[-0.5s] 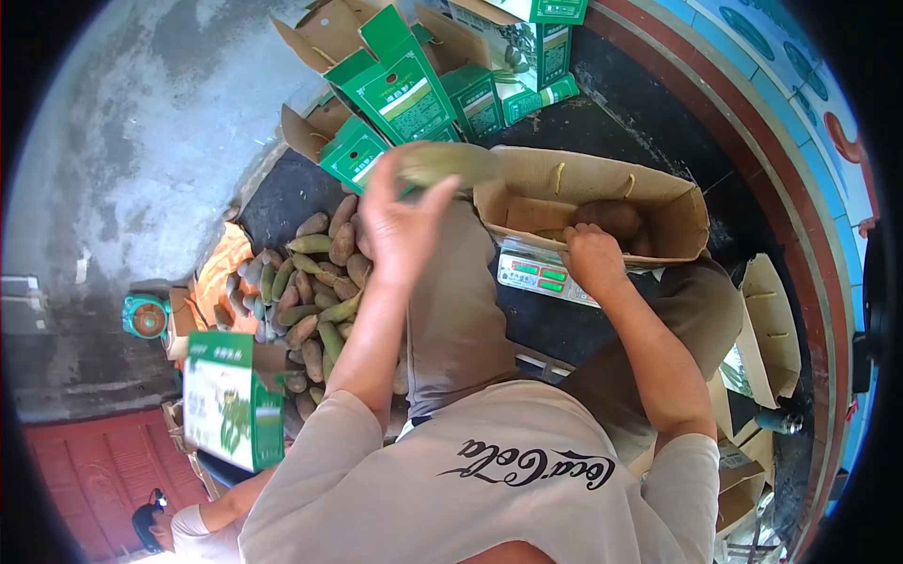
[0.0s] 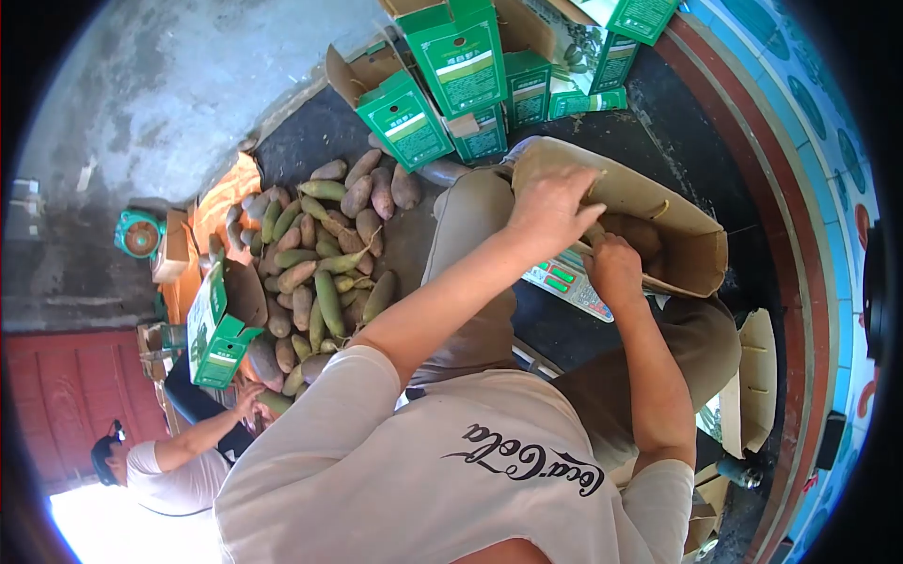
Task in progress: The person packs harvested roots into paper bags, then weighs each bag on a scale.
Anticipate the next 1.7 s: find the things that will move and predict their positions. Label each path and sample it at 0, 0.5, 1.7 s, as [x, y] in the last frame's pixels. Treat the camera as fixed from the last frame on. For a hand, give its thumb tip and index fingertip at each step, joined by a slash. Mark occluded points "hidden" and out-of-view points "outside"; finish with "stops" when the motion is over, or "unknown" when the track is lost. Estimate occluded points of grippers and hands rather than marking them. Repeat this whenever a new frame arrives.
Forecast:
left hand: [599, 211]/[596, 177] [367, 216]/[359, 210] [364, 259]/[363, 264]

